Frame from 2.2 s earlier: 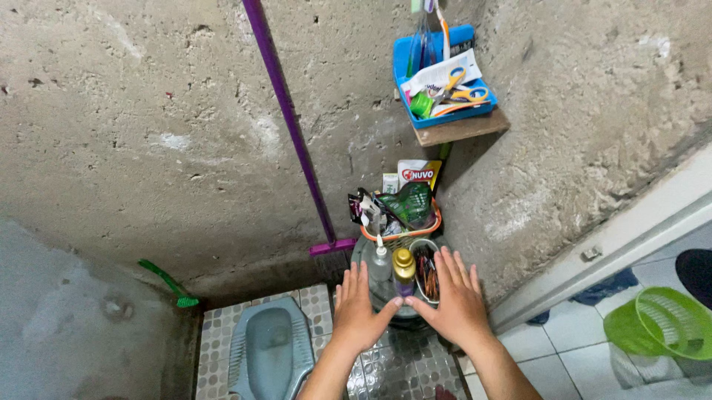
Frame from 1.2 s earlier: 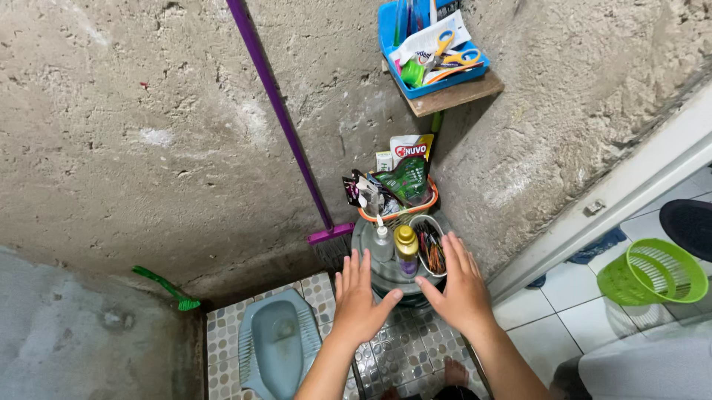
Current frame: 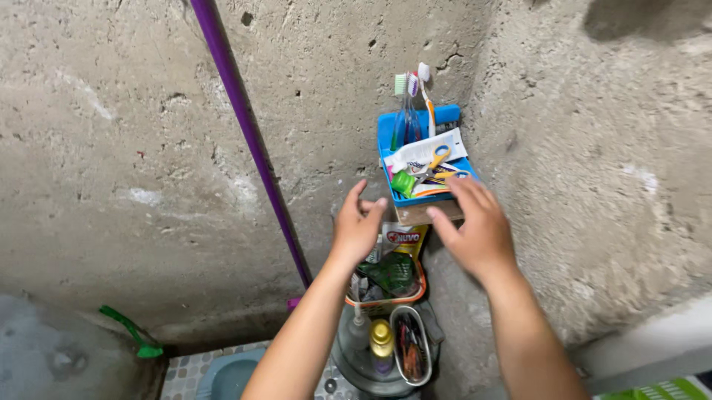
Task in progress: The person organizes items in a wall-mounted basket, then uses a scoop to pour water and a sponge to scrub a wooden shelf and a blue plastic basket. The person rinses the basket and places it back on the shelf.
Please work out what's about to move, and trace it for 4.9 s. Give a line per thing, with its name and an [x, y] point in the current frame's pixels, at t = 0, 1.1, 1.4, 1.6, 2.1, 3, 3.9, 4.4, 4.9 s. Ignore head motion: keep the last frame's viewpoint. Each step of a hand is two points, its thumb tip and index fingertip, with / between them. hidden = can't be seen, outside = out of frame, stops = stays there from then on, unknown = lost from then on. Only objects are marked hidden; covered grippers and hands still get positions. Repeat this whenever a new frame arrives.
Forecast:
purple toothbrush: [412, 108] [412, 108] [432, 95] [426, 88] [418, 97] [481, 184] [476, 195] [494, 196] [455, 242]
blue plastic basket: [427, 158] [420, 135] [417, 123] [417, 123] [417, 123] [432, 147] [427, 150] [420, 165] [420, 165]
left hand: [382, 204]/[364, 184] [408, 159]/[387, 144] [432, 104]/[408, 79] [423, 97]/[420, 94] [416, 97]/[417, 100] [397, 166]/[383, 163] [409, 193]/[387, 165] [393, 195]/[366, 170] [407, 229]/[408, 228]
right hand: [432, 212]/[450, 179] [395, 107]/[421, 87] [443, 102]/[441, 91] [434, 115]/[435, 95] [414, 119]/[420, 108] [472, 187]/[476, 174] [467, 197]/[473, 187] [489, 212]/[475, 194] [458, 259]/[450, 236]

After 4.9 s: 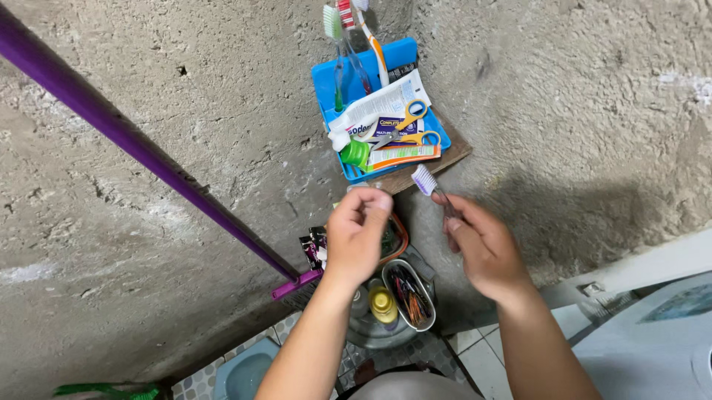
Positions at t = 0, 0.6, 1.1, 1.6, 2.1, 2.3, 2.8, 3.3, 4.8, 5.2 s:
purple toothbrush: [439, 198] [702, 312] [679, 349] [667, 302] hidden hidden hidden hidden hidden hidden
blue plastic basket: [377, 114] [377, 114] [377, 114] [377, 114] [377, 114] [377, 114] [377, 114] [396, 130] [403, 116] [404, 135]
white toothpaste tube: [376, 109] [376, 109] [376, 109] [376, 109] [376, 109] [376, 109] [376, 109] [376, 109] [417, 27] [428, 189]
purple and white toothpaste tube: [386, 129] [386, 129] [386, 129] [386, 129] [386, 129] [386, 129] [386, 129] [386, 129] [430, 74] [407, 231]
left hand: [386, 203]/[387, 201] [561, 326]/[567, 304] [679, 387]/[664, 357] [668, 381]/[633, 341] [654, 375]/[638, 339] [642, 381]/[639, 347] [329, 179]/[307, 162] [359, 184]/[365, 175] [387, 166]/[338, 129] [445, 237]/[406, 166]
right hand: [450, 224]/[435, 199] [662, 323]/[686, 303] [663, 358]/[655, 350] [663, 304]/[649, 308] [580, 335]/[568, 327] [534, 345]/[525, 331] [468, 216]/[472, 185] [462, 190]/[457, 175] [441, 53]/[457, 37] [450, 215]/[466, 204]

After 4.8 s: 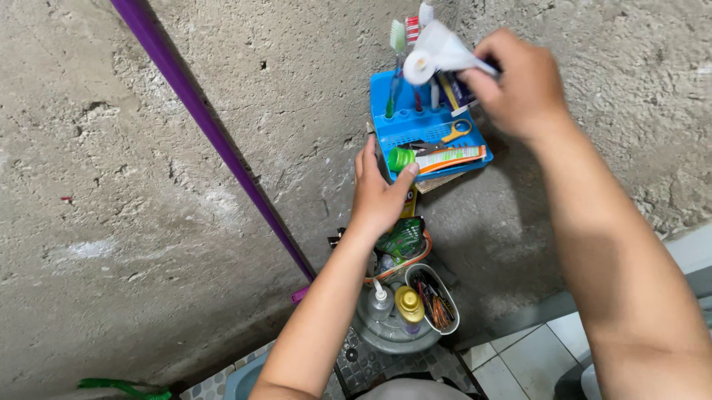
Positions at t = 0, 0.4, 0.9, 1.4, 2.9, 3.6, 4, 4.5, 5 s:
white toothpaste tube: [445, 52] [454, 185] [489, 302] [488, 337] [435, 303] stops
purple and white toothpaste tube: [457, 89] [439, 217] [474, 322] [461, 387] [448, 362] [422, 345] [403, 339] [383, 337] [393, 247]
pink and white sachet: hidden [416, 187] [452, 283] [433, 356] [482, 337] [496, 274] [453, 105] [447, 106] [482, 173]
black sachet with white print: [451, 98] [451, 98] hidden hidden hidden hidden hidden hidden [457, 181]
left hand: [412, 170]/[368, 137] [471, 222]/[436, 164] [484, 286]/[484, 271] [460, 354]/[453, 332] [469, 339]/[463, 333] [437, 314]/[432, 302] [411, 304]/[410, 296] [386, 304]/[389, 297] [413, 225]/[406, 204]
right hand: [464, 73]/[479, 61] [474, 207]/[488, 198] [486, 319]/[483, 302] [490, 335]/[484, 323] [480, 327]/[473, 328] [509, 282]/[506, 273] [461, 98]/[466, 90] [456, 103]/[459, 101] [500, 169]/[497, 160]

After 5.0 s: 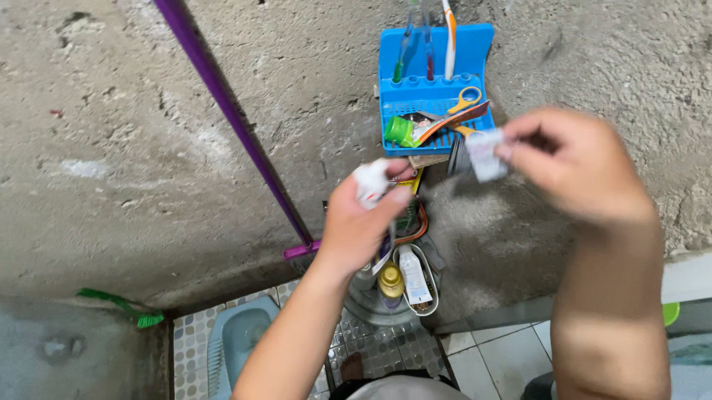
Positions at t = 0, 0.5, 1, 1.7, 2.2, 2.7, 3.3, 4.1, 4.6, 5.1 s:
purple and white toothpaste tube: [378, 217] [425, 254] [370, 254] [360, 215] [374, 173] [373, 173] [401, 246] [425, 276] [416, 361] [414, 330]
pink and white sachet: [486, 154] [479, 223] [395, 222] [382, 181] [405, 173] [407, 173] [424, 214] [454, 275] [450, 346] [458, 326]
black sachet with white print: [457, 156] [469, 204] hidden hidden hidden hidden [421, 195] hidden hidden hidden
black and pink Sunsilk sachet: [419, 124] [419, 124] [419, 124] [419, 124] [399, 138] [401, 136] [460, 203] [474, 284] [457, 353] [462, 330]
orange tube with green cap: [436, 126] [436, 126] [436, 126] [417, 101] [419, 109] [419, 109] [419, 109] hidden hidden hidden
left hand: [403, 197]/[400, 175] [450, 223]/[443, 215] [383, 221]/[378, 218] [373, 183]/[369, 174] [395, 171]/[392, 162] [397, 171]/[395, 166] [416, 215]/[415, 215] [447, 282]/[441, 282] [437, 342]/[436, 335] [427, 313]/[423, 310]
right hand: [506, 153]/[504, 144] [488, 226]/[490, 211] [451, 165]/[455, 143] [440, 81]/[447, 73] [411, 143]/[398, 127] [405, 127]/[408, 118] [470, 213]/[464, 214] [478, 287]/[482, 265] [469, 349]/[464, 345] [475, 330]/[473, 327]

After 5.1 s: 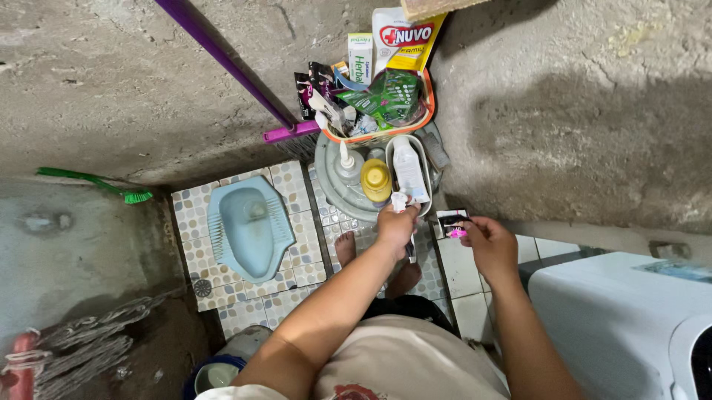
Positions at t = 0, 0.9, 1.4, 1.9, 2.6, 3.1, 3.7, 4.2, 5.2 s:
white toothpaste tube: [408, 170] [442, 154] [516, 170] [381, 183] [350, 157] [362, 166] [342, 175] [332, 183] [288, 169]
purple and white toothpaste tube: [404, 222] [429, 191] [416, 213] [337, 234] [328, 221] [319, 223] [314, 231] [316, 234] [304, 233]
pink and white sachet: [451, 220] [456, 207] [458, 201] hidden hidden hidden hidden hidden hidden
black and pink Sunsilk sachet: [453, 226] [458, 212] [461, 205] [433, 175] hidden hidden hidden hidden hidden
left hand: [420, 207]/[416, 203] [443, 172]/[440, 172] [433, 187]/[433, 181] [350, 208]/[348, 200] [343, 197]/[343, 189] [334, 198]/[332, 190] [327, 204]/[326, 197] [327, 208]/[325, 201] [314, 204]/[312, 200]
right hand: [468, 225]/[467, 222] [470, 211]/[466, 209] [472, 201]/[467, 199] [439, 178]/[443, 174] [424, 199]/[425, 200] [427, 203]/[427, 190] [434, 191]/[429, 194] [416, 165]/[419, 162] [439, 166]/[438, 167]

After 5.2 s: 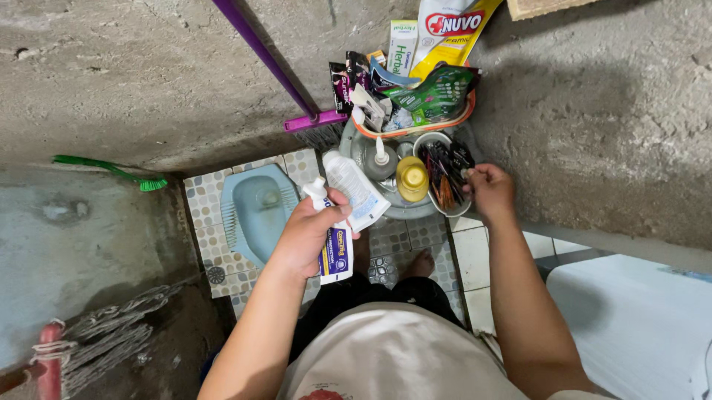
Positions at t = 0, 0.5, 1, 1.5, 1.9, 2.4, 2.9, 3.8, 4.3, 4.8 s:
white toothpaste tube: [356, 191] [357, 193] [359, 199] [358, 201] [353, 193] [367, 186] [375, 192] [425, 256] [370, 251] [359, 216]
purple and white toothpaste tube: [333, 238] [331, 240] [334, 246] [333, 248] [329, 241] [339, 232] [348, 213] [396, 235] [378, 235] [347, 214]
left hand: [345, 208]/[343, 203] [345, 212]/[343, 205] [347, 218]/[344, 210] [347, 217]/[344, 210] [342, 212]/[339, 204] [363, 211]/[361, 202] [368, 220]/[369, 213] [402, 197]/[420, 193] [348, 232]/[367, 222] [352, 199]/[354, 197]
right hand: [470, 171]/[469, 171] [460, 204]/[468, 205] [458, 199]/[458, 197] [435, 193]/[442, 172] [425, 174]/[426, 163] [424, 187]/[426, 156] [402, 197]/[442, 155] [434, 270]/[422, 252] [389, 268]/[396, 266] [364, 249]/[377, 217]

